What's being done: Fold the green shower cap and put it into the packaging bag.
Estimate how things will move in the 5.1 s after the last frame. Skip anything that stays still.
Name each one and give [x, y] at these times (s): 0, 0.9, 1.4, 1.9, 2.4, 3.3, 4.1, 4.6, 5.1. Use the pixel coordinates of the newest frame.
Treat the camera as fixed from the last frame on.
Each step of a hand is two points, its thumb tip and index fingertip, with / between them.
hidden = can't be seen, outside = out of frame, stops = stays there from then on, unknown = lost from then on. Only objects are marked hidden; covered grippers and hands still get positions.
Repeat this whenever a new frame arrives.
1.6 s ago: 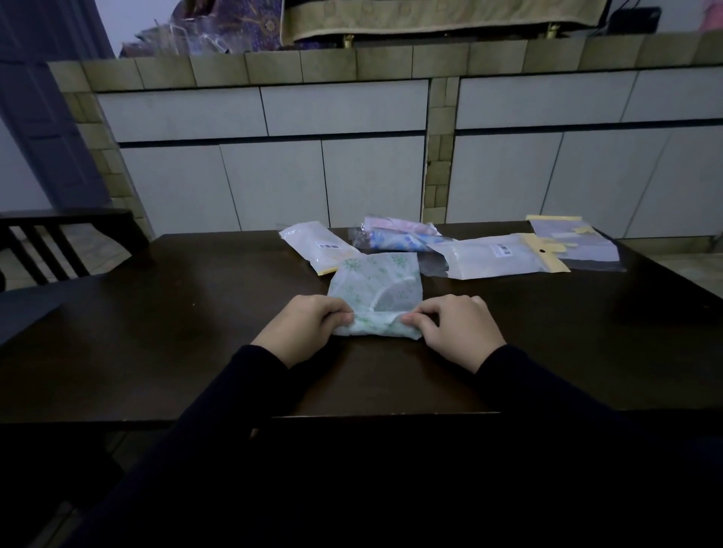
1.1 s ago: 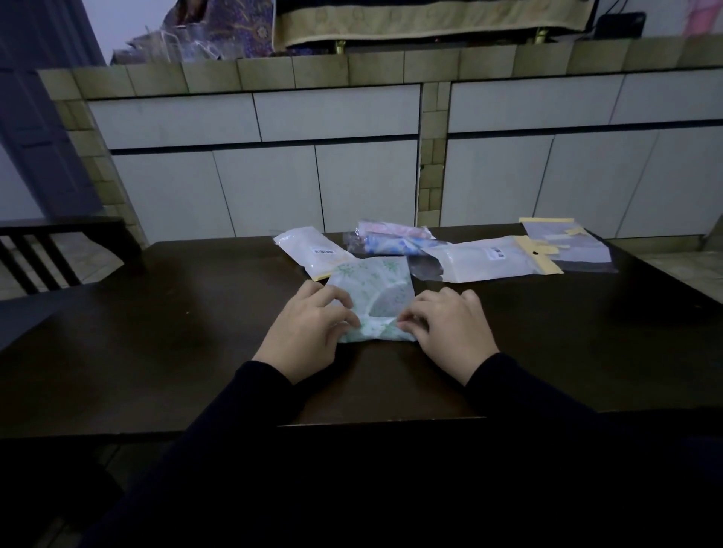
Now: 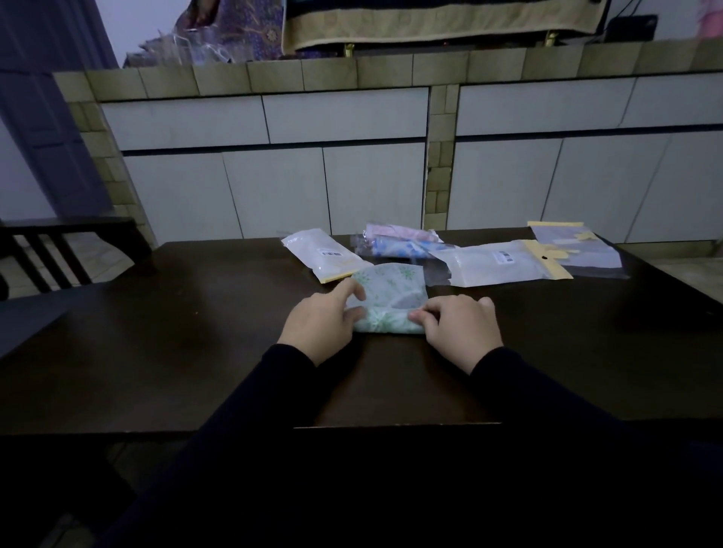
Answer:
green patterned shower cap: [389, 299] [390, 296] [390, 296] [394, 296] [393, 295] [394, 304] [406, 301] stops
left hand: [360, 304]/[359, 297] [376, 324]/[372, 321] [372, 305]/[367, 313] [375, 294]/[368, 297] [372, 316]/[375, 302] [366, 302]/[376, 301] [384, 297]/[383, 299] [381, 288]/[384, 290] [397, 305]/[393, 290]
right hand: [411, 303]/[416, 313] [406, 319]/[409, 308] [411, 304]/[411, 311] [402, 304]/[403, 299] [405, 308]/[404, 297] [409, 293]/[414, 289] [421, 298]/[420, 300] [421, 289]/[421, 288] [411, 304]/[417, 289]

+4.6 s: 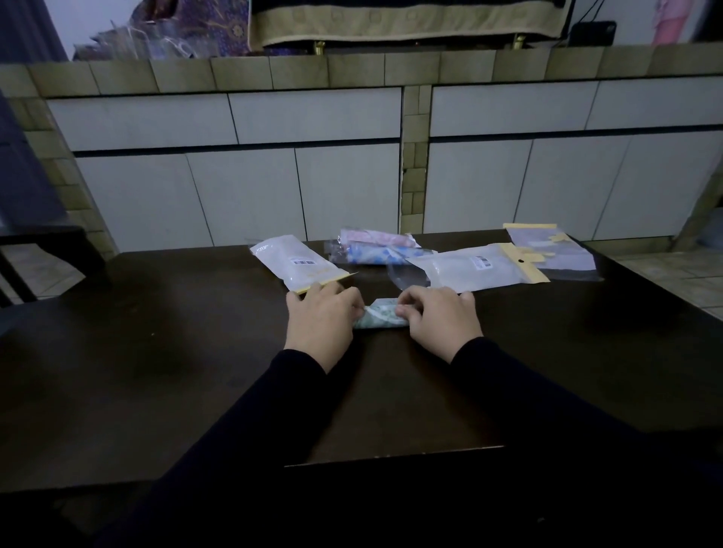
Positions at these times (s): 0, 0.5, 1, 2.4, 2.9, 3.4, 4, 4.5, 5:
green patterned shower cap: [381, 314] [384, 313] [382, 312] [414, 308] [499, 247] [505, 248] [489, 245] [455, 238] [460, 267]
yellow-topped floral packaging bag: [550, 249] [550, 249] [550, 249] [550, 249] [556, 239] [554, 244] [548, 224] [530, 240] [567, 299]
left hand: [356, 301]/[360, 302] [373, 318]/[369, 302] [367, 300]/[370, 303] [415, 309]/[420, 288] [492, 252]/[493, 234] [500, 246]/[497, 233] [484, 247]/[478, 235] [447, 249]/[444, 227] [453, 269]/[454, 248]
right hand: [398, 300]/[399, 299] [389, 316]/[394, 300] [392, 296]/[397, 292] [421, 303]/[420, 300] [556, 274]/[544, 254] [538, 271]/[540, 269] [556, 246]/[547, 231] [502, 235]/[514, 240] [487, 299]/[476, 293]

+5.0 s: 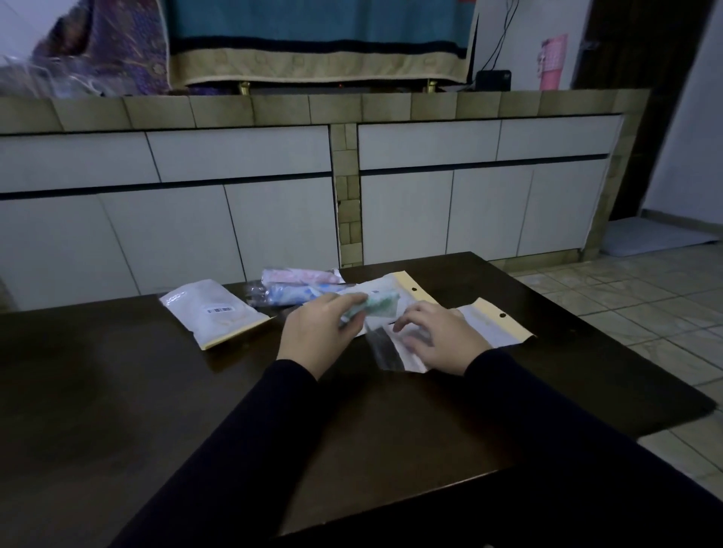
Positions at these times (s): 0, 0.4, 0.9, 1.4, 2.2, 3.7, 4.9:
green patterned shower cap: [371, 305] [370, 341] [365, 348] [362, 346] [358, 348] hidden hidden
yellow-topped floral packaging bag: [469, 329] [469, 334] [468, 330] [457, 333] [449, 336] [422, 335] [437, 328]
left hand: [363, 308]/[363, 287] [355, 350]/[363, 333] [349, 357]/[360, 342] [361, 347]/[350, 330] [343, 354]/[341, 343] [372, 359]/[400, 330] [406, 330]/[405, 346]
right hand: [400, 334]/[391, 329] [398, 349]/[394, 334] [408, 324]/[402, 320] [387, 340]/[382, 333] [387, 337]/[398, 324] [428, 350]/[404, 322] [451, 345]/[446, 347]

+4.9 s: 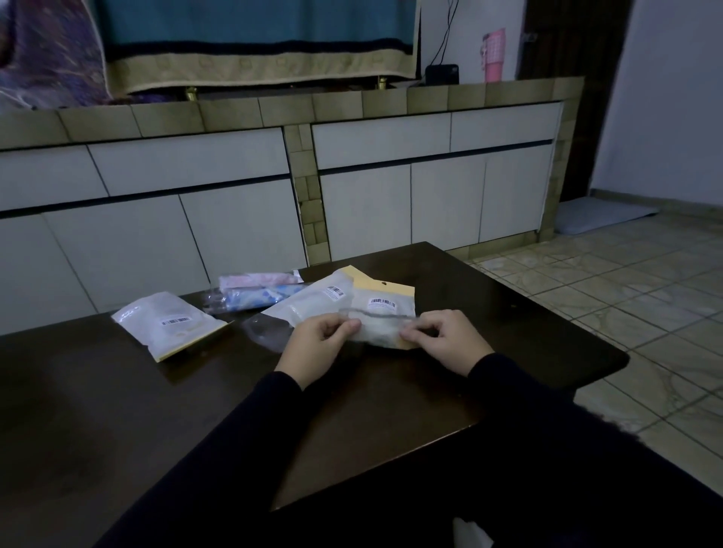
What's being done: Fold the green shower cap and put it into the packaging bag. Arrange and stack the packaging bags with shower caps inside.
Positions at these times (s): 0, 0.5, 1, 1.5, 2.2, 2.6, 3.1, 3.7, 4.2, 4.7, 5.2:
green patterned shower cap: hidden hidden hidden hidden hidden [345, 250] [342, 263] [378, 289] [368, 301] [324, 299] [324, 299]
yellow-topped floral packaging bag: [382, 315] [383, 315] [380, 318] [378, 287] [360, 281] [353, 260] [351, 270] [382, 298] [370, 310] [341, 324] [341, 324]
packaging bag with blue shower cap: [316, 301] [316, 301] [316, 301] [316, 301] [316, 301] [316, 301] [316, 301] [320, 293] [298, 311] [269, 306] [241, 307]
left hand: [357, 321]/[358, 336] [365, 310]/[363, 328] [360, 314]/[345, 320] [363, 303]/[359, 303] [341, 297]/[342, 300] [371, 293]/[353, 278] [343, 295]/[342, 290] [339, 306]/[324, 284] [326, 326]/[294, 313] [268, 310]/[257, 300] [221, 261]/[258, 278]
right hand: [399, 330]/[396, 333] [395, 322]/[404, 343] [398, 324]/[412, 324] [379, 295]/[407, 288] [379, 294]/[375, 299] [363, 279]/[348, 283] [380, 286]/[377, 277] [403, 297]/[408, 289] [392, 303]/[395, 305] [298, 343]/[296, 295] [288, 312]/[290, 295]

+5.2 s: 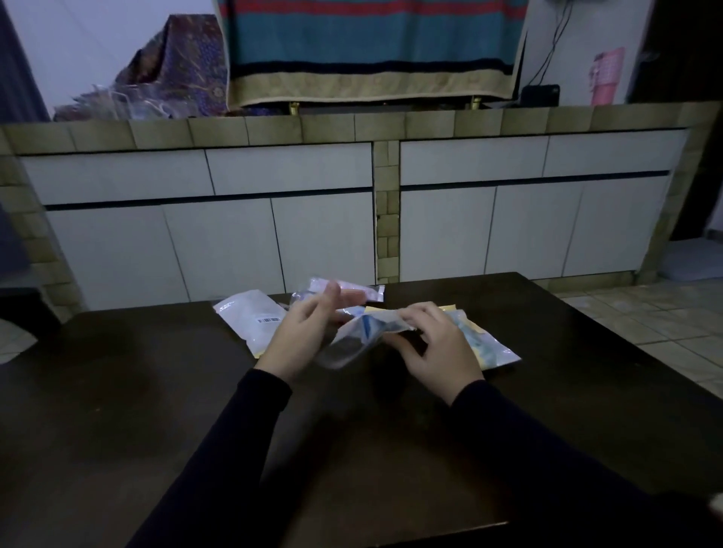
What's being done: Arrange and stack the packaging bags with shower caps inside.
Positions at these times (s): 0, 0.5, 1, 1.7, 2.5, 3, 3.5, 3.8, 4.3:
packaging bag with blue shower cap: [368, 329] [392, 326] [398, 330] [405, 346] [413, 290] [413, 277] [397, 280] [384, 281] [393, 280]
left hand: [342, 277]/[366, 295] [392, 325]/[391, 310] [389, 316]/[395, 327] [404, 332]/[401, 345] [421, 323]/[408, 325] [419, 320]/[393, 293] [403, 320]/[394, 306] [393, 314]/[384, 303] [377, 305]/[377, 291]
right hand: [387, 333]/[389, 315] [407, 329]/[408, 314] [412, 325]/[409, 330] [414, 324]/[423, 341] [427, 316]/[441, 299] [425, 309]/[431, 314] [429, 303]/[426, 311] [431, 308]/[442, 290] [420, 308]/[410, 303]

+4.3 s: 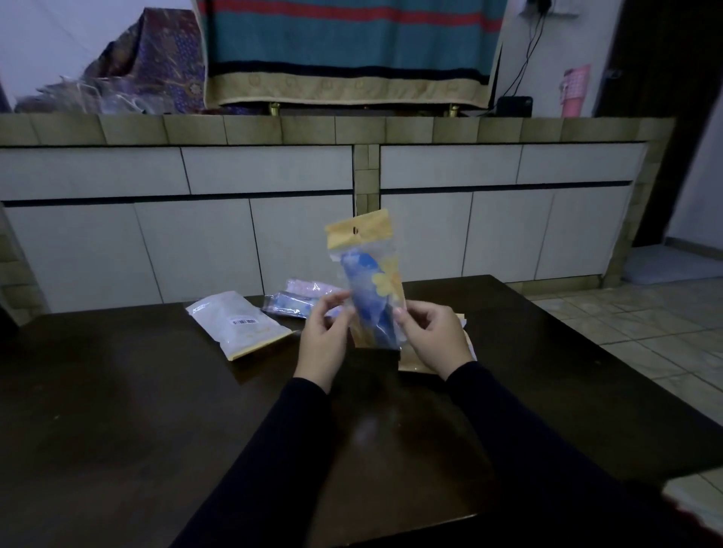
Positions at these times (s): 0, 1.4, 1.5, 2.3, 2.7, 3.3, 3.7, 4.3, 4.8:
yellow-topped floral packaging bag: [419, 353] [437, 348] [435, 348] [449, 350] stops
packaging bag with blue shower cap: [368, 281] [386, 352] [385, 354] [372, 360] [374, 351] stops
filled white packaging bag with barcode: [237, 324] [237, 324] [237, 324] [237, 324] [238, 324] [232, 333] [241, 344] [252, 362] [263, 361]
left hand: [352, 306]/[353, 292] [392, 354]/[369, 342] [388, 353]/[365, 339] [349, 335]/[342, 335] [229, 316]/[230, 320] [235, 321]/[214, 309] [221, 310]/[214, 314] [233, 328]/[230, 300] [234, 308]/[227, 288]
right hand: [395, 309]/[386, 304] [437, 352]/[435, 329] [438, 358]/[433, 330] [398, 344]/[390, 325] [293, 317]/[288, 322] [252, 340]/[260, 318] [247, 310]/[257, 302] [245, 312]/[247, 303] [254, 300]/[254, 297]

